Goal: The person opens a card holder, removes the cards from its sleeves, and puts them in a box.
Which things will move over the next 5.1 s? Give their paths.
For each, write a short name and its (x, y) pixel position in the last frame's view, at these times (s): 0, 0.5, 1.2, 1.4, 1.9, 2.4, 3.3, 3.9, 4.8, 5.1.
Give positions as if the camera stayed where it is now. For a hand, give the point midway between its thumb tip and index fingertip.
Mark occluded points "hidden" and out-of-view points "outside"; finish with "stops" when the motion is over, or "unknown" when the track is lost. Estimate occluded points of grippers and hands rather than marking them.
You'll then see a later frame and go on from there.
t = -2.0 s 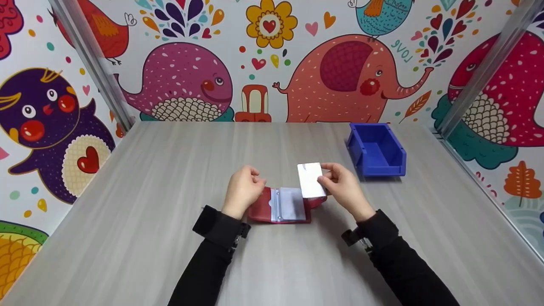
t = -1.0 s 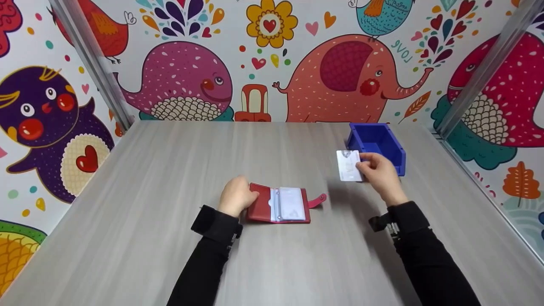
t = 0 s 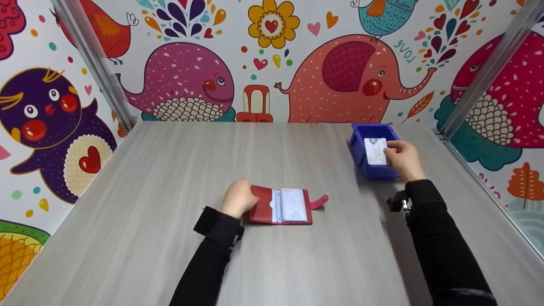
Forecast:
right hand: (385, 150) (395, 147) (396, 147) (394, 147) (393, 148) (387, 145) (358, 153) (330, 173) (307, 198) (304, 203)

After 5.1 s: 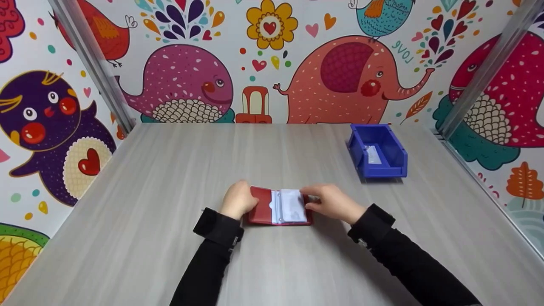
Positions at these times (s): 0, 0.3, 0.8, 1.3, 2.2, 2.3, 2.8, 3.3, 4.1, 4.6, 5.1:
left hand: (253, 201) (253, 201) (253, 201) (253, 201) (252, 202) (252, 202) (252, 202) (251, 200) (270, 207) (279, 214) (280, 217)
right hand: (304, 203) (302, 206) (301, 208) (301, 209) (295, 211) stops

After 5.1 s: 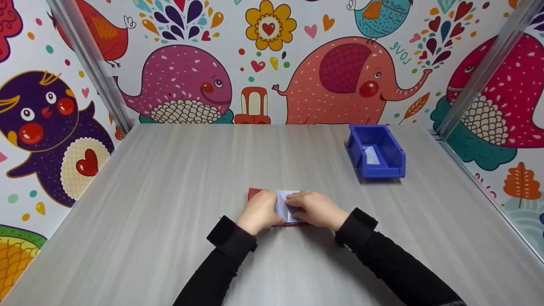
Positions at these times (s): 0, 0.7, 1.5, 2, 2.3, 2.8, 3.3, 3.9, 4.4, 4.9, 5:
left hand: (279, 218) (277, 216) (276, 216) (274, 213) (270, 209) (261, 205) (257, 206) stops
right hand: (290, 212) (290, 212) (293, 203) (295, 200) (297, 203) (297, 208) (297, 213) stops

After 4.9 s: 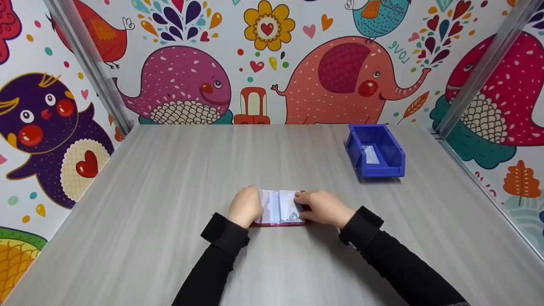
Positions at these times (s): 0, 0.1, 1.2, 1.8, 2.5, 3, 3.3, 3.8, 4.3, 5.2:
left hand: (257, 208) (257, 208) (273, 203) (276, 207) stops

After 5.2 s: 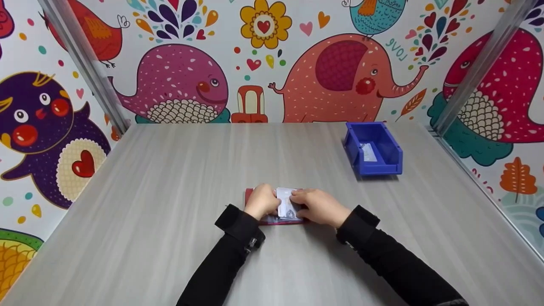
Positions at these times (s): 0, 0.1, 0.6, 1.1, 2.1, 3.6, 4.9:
white printed card: (287, 202) (287, 202) (287, 203) (287, 203) (282, 203) (266, 196) (267, 184)
left hand: (274, 206) (274, 207) (274, 207) (273, 207) (267, 205) (256, 199) (257, 186)

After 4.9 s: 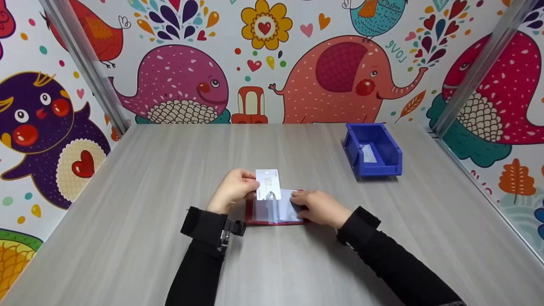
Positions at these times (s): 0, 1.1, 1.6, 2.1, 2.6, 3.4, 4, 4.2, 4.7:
white printed card: (268, 184) (271, 186) (275, 186) (281, 188) (285, 189) (286, 190) (288, 189) (290, 187) (302, 183)
left hand: (257, 186) (260, 188) (265, 188) (271, 189) (274, 191) (275, 192) (276, 190) (275, 189) (263, 184)
right hand: (295, 211) (298, 188) (292, 186) (291, 186) (292, 189) (293, 190) (295, 187) (298, 185) (309, 182)

